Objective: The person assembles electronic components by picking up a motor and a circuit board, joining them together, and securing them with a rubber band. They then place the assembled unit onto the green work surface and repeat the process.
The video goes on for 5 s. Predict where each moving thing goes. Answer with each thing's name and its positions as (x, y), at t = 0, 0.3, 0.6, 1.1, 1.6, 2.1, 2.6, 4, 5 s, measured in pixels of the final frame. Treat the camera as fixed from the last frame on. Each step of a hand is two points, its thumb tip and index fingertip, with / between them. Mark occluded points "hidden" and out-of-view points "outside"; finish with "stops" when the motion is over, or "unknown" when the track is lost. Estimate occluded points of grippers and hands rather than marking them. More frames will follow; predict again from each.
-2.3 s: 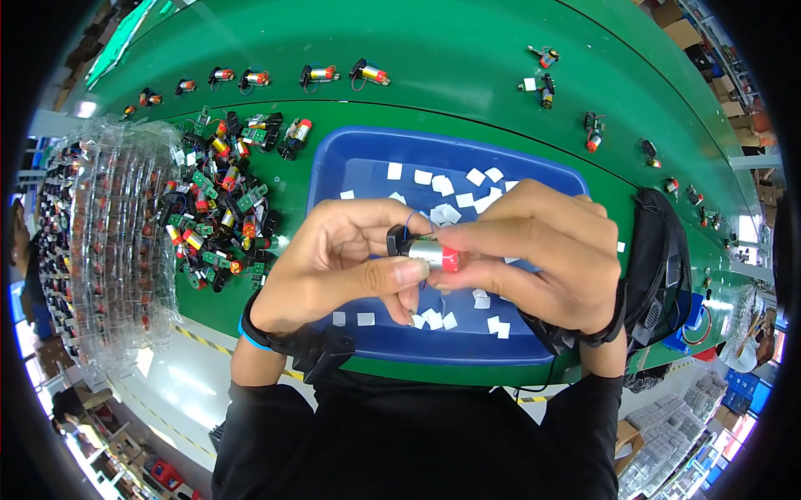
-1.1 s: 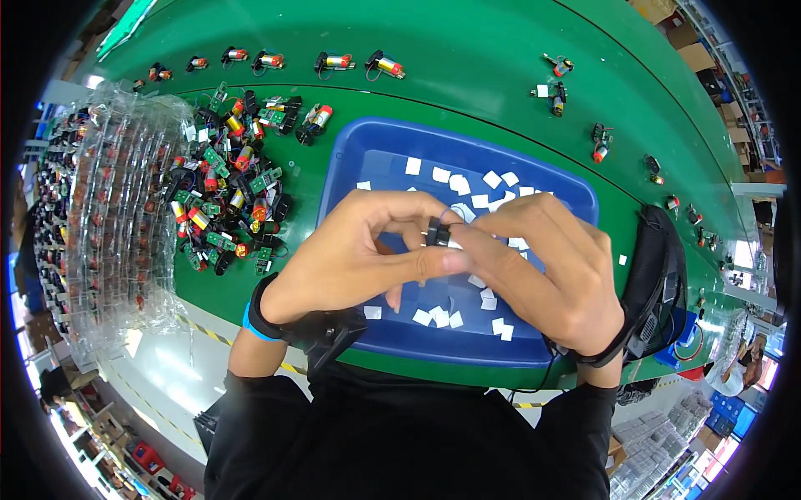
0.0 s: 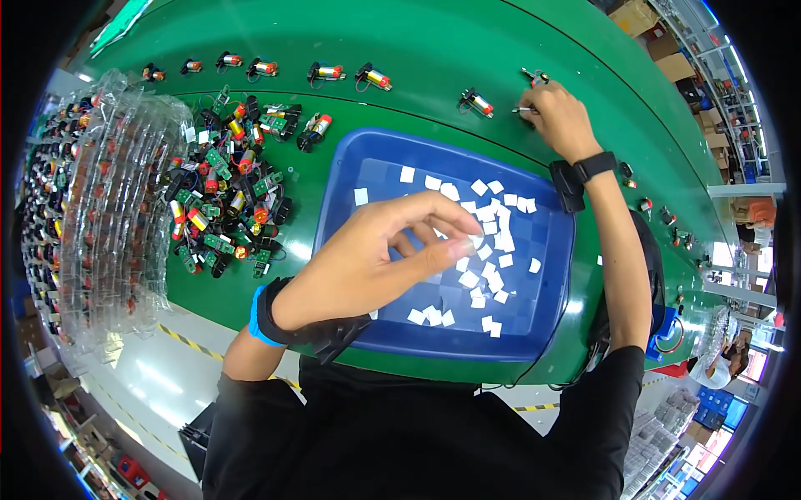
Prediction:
yellow and red motor and circuit board assembly: (531, 111) (501, 138) (463, 189) (459, 197) (462, 204) (460, 217) (459, 229) (446, 242) (445, 237)
left hand: (463, 251)/(472, 228) (456, 232)/(465, 211) (450, 209)/(452, 197) (447, 235)/(450, 194) (446, 222)/(441, 215) (447, 229)/(437, 227) (433, 245)/(429, 230) (437, 229)/(446, 223) (440, 263)/(458, 222)
right hand: (527, 110)/(526, 95) (513, 124)/(516, 113) (478, 198)/(485, 179) (471, 216)/(487, 194) (481, 230)/(490, 217) (483, 224)/(473, 182) (462, 243)/(464, 206) (466, 268)/(459, 249) (480, 250)/(475, 238)

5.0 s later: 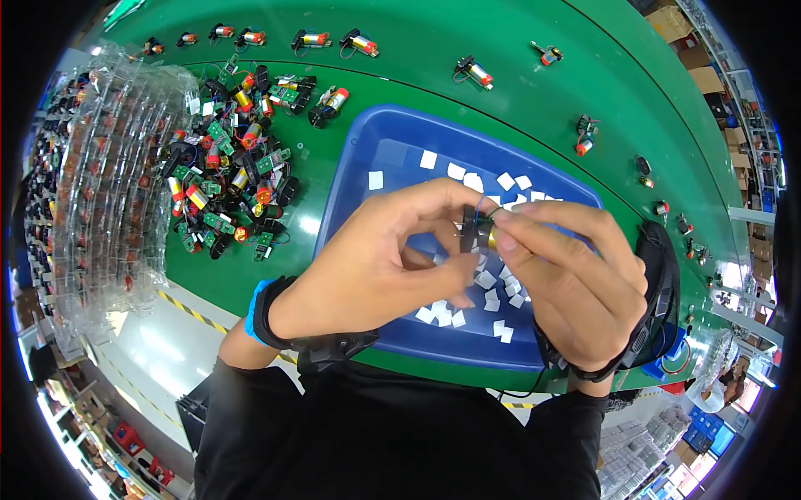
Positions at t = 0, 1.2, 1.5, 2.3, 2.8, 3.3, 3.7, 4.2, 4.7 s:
yellow and red motor and circuit board assembly: (483, 232) (513, 224) (516, 227) (509, 240) (515, 203) (510, 213) (496, 222) (492, 72) (457, 71)
motor with loose green circuit board: (548, 55) (548, 55) (548, 55) (548, 55) (548, 55) (548, 55) (548, 55) (548, 55) (505, 30)
left hand: (470, 259)/(491, 215) (472, 247)/(484, 185) (470, 244)/(499, 189) (479, 223)/(489, 214) (469, 200)/(467, 203) (468, 202)/(470, 220) (467, 213)/(469, 221) (456, 233)/(470, 178) (450, 273)/(473, 237)
right hand: (514, 248)/(514, 236) (515, 252)/(552, 196) (515, 242)/(542, 180) (501, 259)/(525, 212) (488, 249)/(506, 229) (482, 242)/(500, 232) (505, 247)/(522, 221) (497, 85)/(507, 73) (498, 42)/(517, 33)

